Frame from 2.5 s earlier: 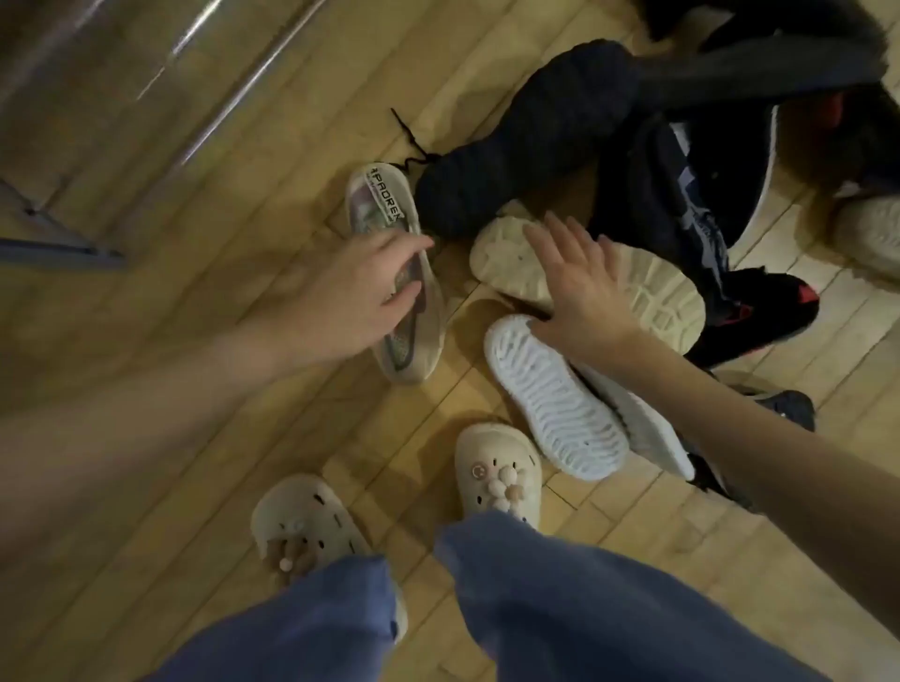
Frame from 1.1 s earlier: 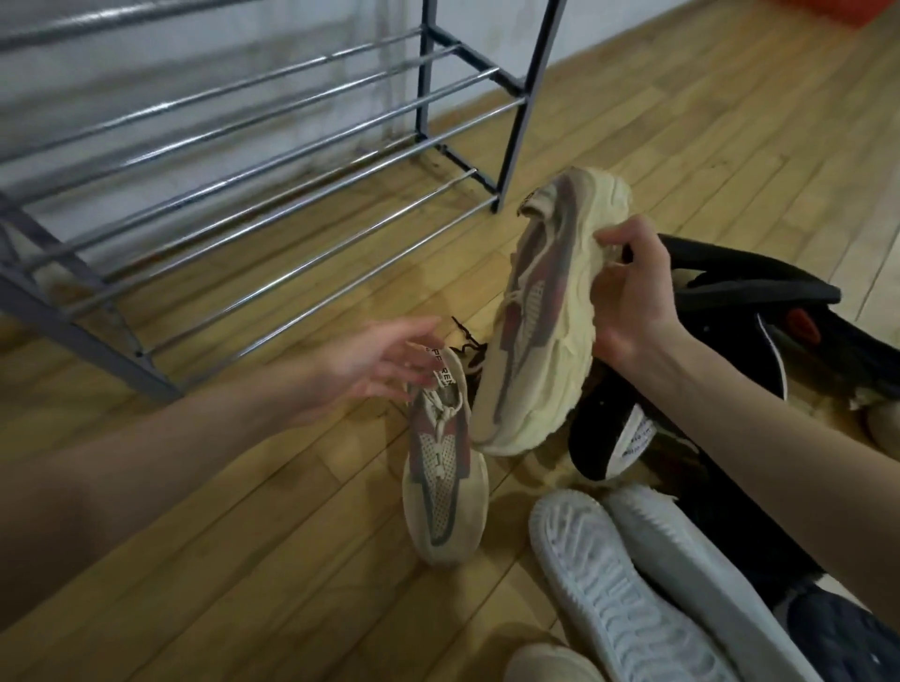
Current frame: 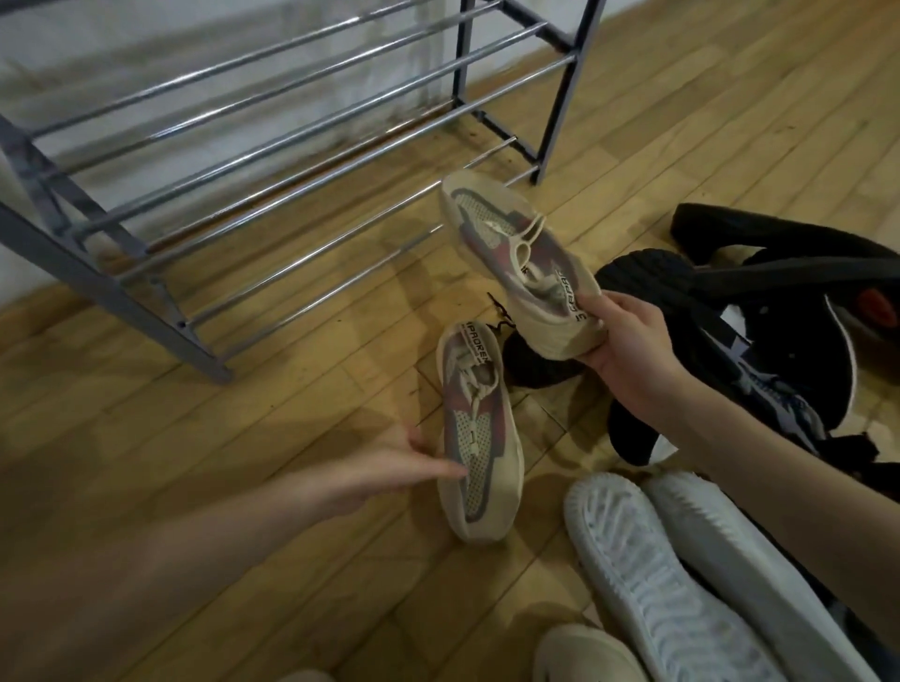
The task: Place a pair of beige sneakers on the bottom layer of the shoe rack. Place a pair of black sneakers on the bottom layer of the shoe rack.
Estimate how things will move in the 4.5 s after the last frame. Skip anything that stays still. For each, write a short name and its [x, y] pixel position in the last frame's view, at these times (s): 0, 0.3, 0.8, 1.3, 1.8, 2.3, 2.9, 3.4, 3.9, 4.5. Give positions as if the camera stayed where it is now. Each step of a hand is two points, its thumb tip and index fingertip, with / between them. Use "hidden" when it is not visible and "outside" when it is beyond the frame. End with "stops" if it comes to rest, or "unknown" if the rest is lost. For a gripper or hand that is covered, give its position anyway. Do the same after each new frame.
beige sneaker with grey and pink panels: [478, 429] [479, 429] [365, 368] [255, 275] [235, 267] [258, 290] stops
beige sneaker with grey and pink panels: [520, 264] [520, 267] [496, 248] [347, 232] [304, 241] [312, 248] stops
black sneaker with grey mesh: [605, 302] [605, 302] [605, 302] [605, 302] [605, 302] [605, 302] [605, 302] [609, 313] [511, 321] [431, 247]
black sneaker with grey mesh: [745, 387] [745, 387] [745, 387] [745, 387] [745, 387] [745, 387] [745, 387] [745, 384] [744, 371] [553, 284]
left hand: [468, 470]/[435, 445] [471, 481]/[445, 450] [327, 383]/[315, 359] [239, 312]/[227, 313] [232, 307]/[218, 308] [321, 360]/[294, 337] [520, 363]/[517, 339] [576, 375]/[552, 310] [479, 325]/[508, 337] [425, 274]/[440, 275]
right hand: [574, 294]/[566, 298] [571, 297]/[580, 296] [544, 290]/[545, 292] [387, 256]/[396, 258] [343, 255]/[348, 257] [477, 364]/[471, 348] [687, 421]/[704, 397] [757, 372]/[729, 398] [730, 374]/[736, 380] [578, 265]/[586, 272]

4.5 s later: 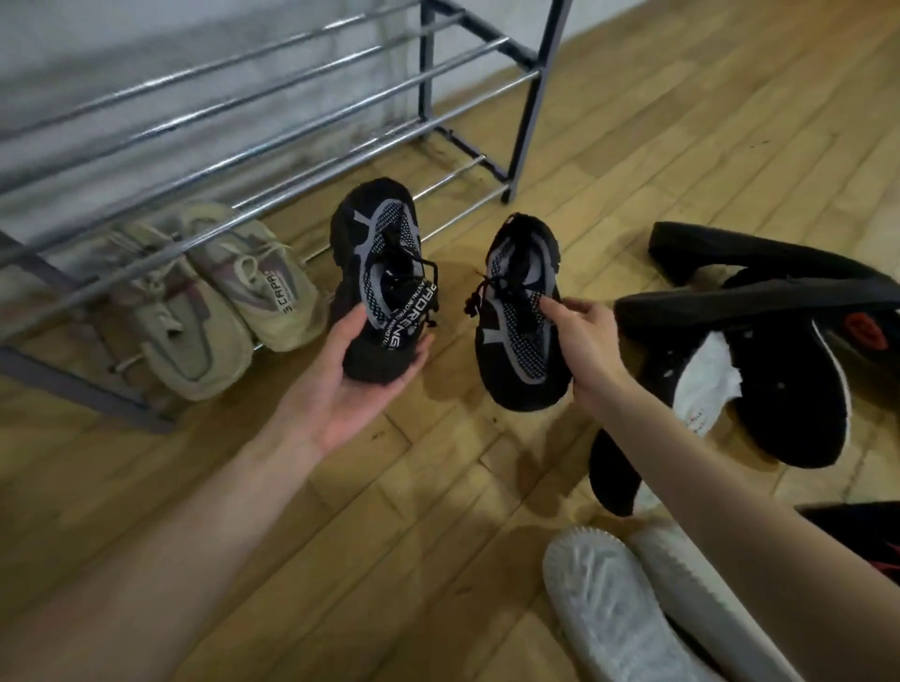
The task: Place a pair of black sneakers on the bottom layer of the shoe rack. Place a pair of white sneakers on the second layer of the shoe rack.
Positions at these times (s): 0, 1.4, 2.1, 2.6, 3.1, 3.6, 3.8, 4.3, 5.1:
black sneaker with grey mesh: [381, 278] [375, 202] [386, 199] stops
black sneaker with grey mesh: [520, 312] [448, 168] stops
white sneaker with white ribbed sole: [616, 616] [616, 616] [616, 616] [616, 616] [661, 669] [470, 503] [370, 408] [341, 450] [353, 445]
white sneaker with white ribbed sole: [710, 605] [710, 605] [710, 605] [710, 605] [740, 649] [744, 680] [651, 609] [427, 382] [454, 429]
left hand: [373, 310]/[395, 308] [390, 273]/[395, 272] [391, 266]/[403, 269] [502, 419]/[512, 429] [620, 594]/[574, 517] [431, 460]/[421, 398] [335, 385]/[324, 323] [317, 567]/[313, 523] [328, 504]/[290, 489]
right hand: [544, 293]/[555, 298] [492, 211]/[491, 205] [507, 239]/[514, 231] [633, 391]/[632, 359] [697, 562]/[704, 520] [625, 513]/[650, 482] [552, 437]/[575, 426] [449, 387]/[458, 306] [379, 508]/[484, 426]

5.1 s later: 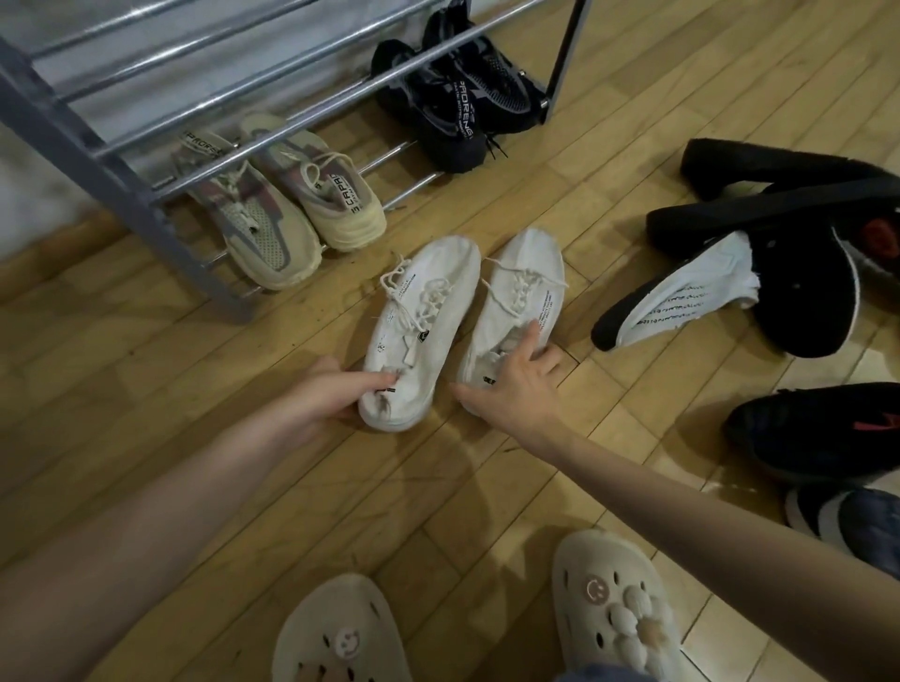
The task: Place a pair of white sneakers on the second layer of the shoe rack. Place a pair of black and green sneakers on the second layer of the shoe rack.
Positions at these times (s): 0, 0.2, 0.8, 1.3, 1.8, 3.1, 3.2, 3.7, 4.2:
white sneaker with white ribbed sole: [419, 332] [427, 328] [334, 155] [151, 61] [150, 73] hidden hidden hidden hidden
white sneaker with white ribbed sole: [513, 312] [518, 308] [458, 106] [293, 20] [258, 17] hidden hidden hidden hidden
white knit sneaker with black sole: [678, 293] [678, 293] [678, 293] [678, 293] [678, 293] [679, 293] [681, 292] [640, 293] [640, 293]
left hand: [402, 378]/[360, 374] [412, 367]/[368, 361] [287, 225]/[265, 229] [134, 88]/[119, 112] [167, 129]/[140, 126] [636, 337]/[643, 294] [637, 340]/[640, 294] [700, 371]/[718, 314] [824, 351]/[841, 418]
right hand: [445, 381]/[534, 318] [474, 351]/[545, 307] [439, 206]/[489, 128] [300, 94]/[316, 4] [260, 78]/[284, 8] [791, 431]/[840, 389] [806, 465]/[884, 417] outside outside

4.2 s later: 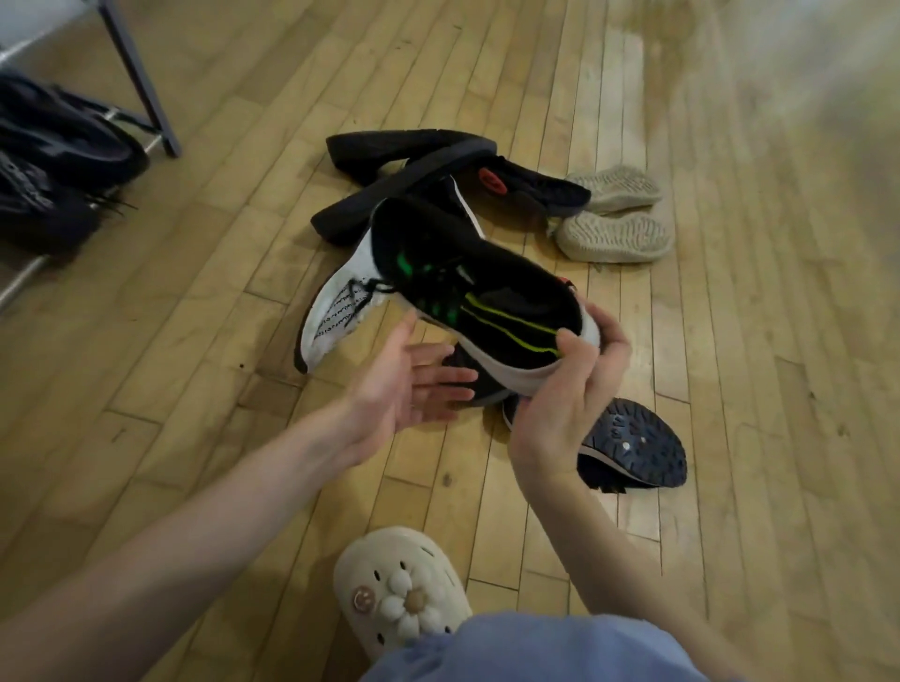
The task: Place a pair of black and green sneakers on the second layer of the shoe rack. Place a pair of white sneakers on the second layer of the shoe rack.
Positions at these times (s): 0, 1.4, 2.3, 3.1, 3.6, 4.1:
black sneaker with green stripes: [481, 293] [33, 268] outside outside outside outside
black sneaker with green stripes: [619, 443] [216, 190] outside outside outside outside
white knit sneaker with black sole: [342, 302] [342, 302] [342, 302] [342, 302] [342, 302] [331, 286]
left hand: [421, 315]/[466, 354] outside/[12, 259] outside outside outside [154, 286]/[148, 266]
right hand: [554, 338]/[576, 302] [209, 200]/[271, 67] outside [60, 32]/outside [199, 162]/[198, 99] [333, 293]/[307, 250]

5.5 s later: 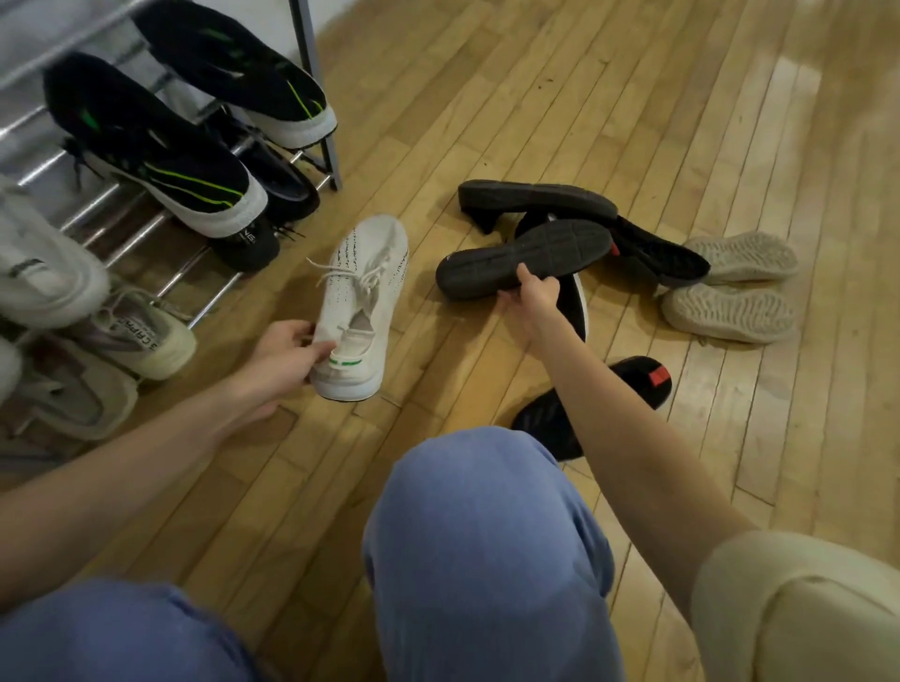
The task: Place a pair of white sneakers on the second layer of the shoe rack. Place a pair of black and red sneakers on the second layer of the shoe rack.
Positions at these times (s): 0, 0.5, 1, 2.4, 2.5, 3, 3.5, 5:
white knit sneaker with black sole: [360, 307] [356, 307] [344, 278] outside outside outside stops
white knit sneaker with black sole: [565, 295] [550, 264] [527, 250] outside outside outside stops
black sneaker with red accents: [591, 408] [591, 408] [591, 408] [591, 408] [591, 408] [591, 408] [591, 408] [578, 363]
plain black shoe with dark sole: [523, 259] [466, 310] stops
left hand: [333, 341]/[336, 332] [327, 344]/[313, 324] [304, 316]/[294, 294] outside outside outside [263, 333]/[276, 336] [484, 326]/[491, 341]
right hand: [518, 268]/[528, 271] [544, 295]/[577, 262] [509, 271]/[528, 244] outside outside [28, 256]/outside [473, 355]/[492, 308] [564, 371]/[568, 355]

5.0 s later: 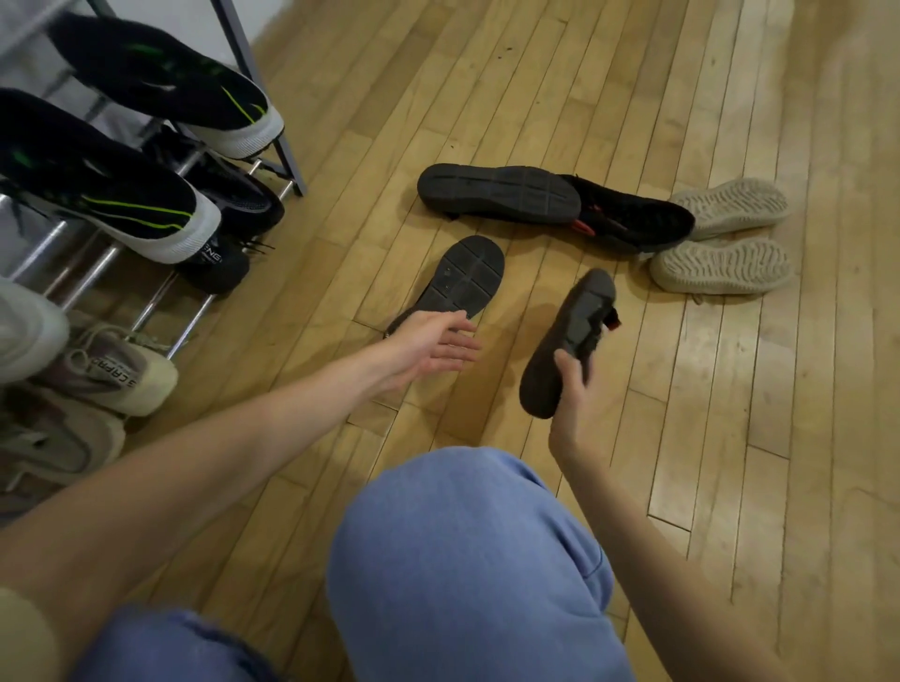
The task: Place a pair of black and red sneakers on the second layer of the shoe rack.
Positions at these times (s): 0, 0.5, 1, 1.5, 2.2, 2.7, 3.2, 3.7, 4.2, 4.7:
black sneaker with red accents: [568, 342] [441, 315] [419, 300] [397, 308] [337, 303] [243, 244] outside outside outside outside
black sneaker with red accents: [629, 218] [629, 218] [627, 211] [602, 237] [535, 341] [447, 236] outside outside outside outside
left hand: [466, 315]/[477, 330] [430, 312]/[436, 309] [411, 302]/[416, 286] [388, 304]/[394, 292] [322, 325]/[325, 268] [214, 274]/[213, 204] outside outside outside [231, 214]/[236, 164]
right hand: [554, 352]/[557, 334] [479, 330]/[501, 280] [616, 248]/[622, 187] [584, 284]/[636, 225] [497, 326]/[525, 355] [408, 193]/[421, 243] [101, 20]/outside outside outside [427, 230]/[444, 195]

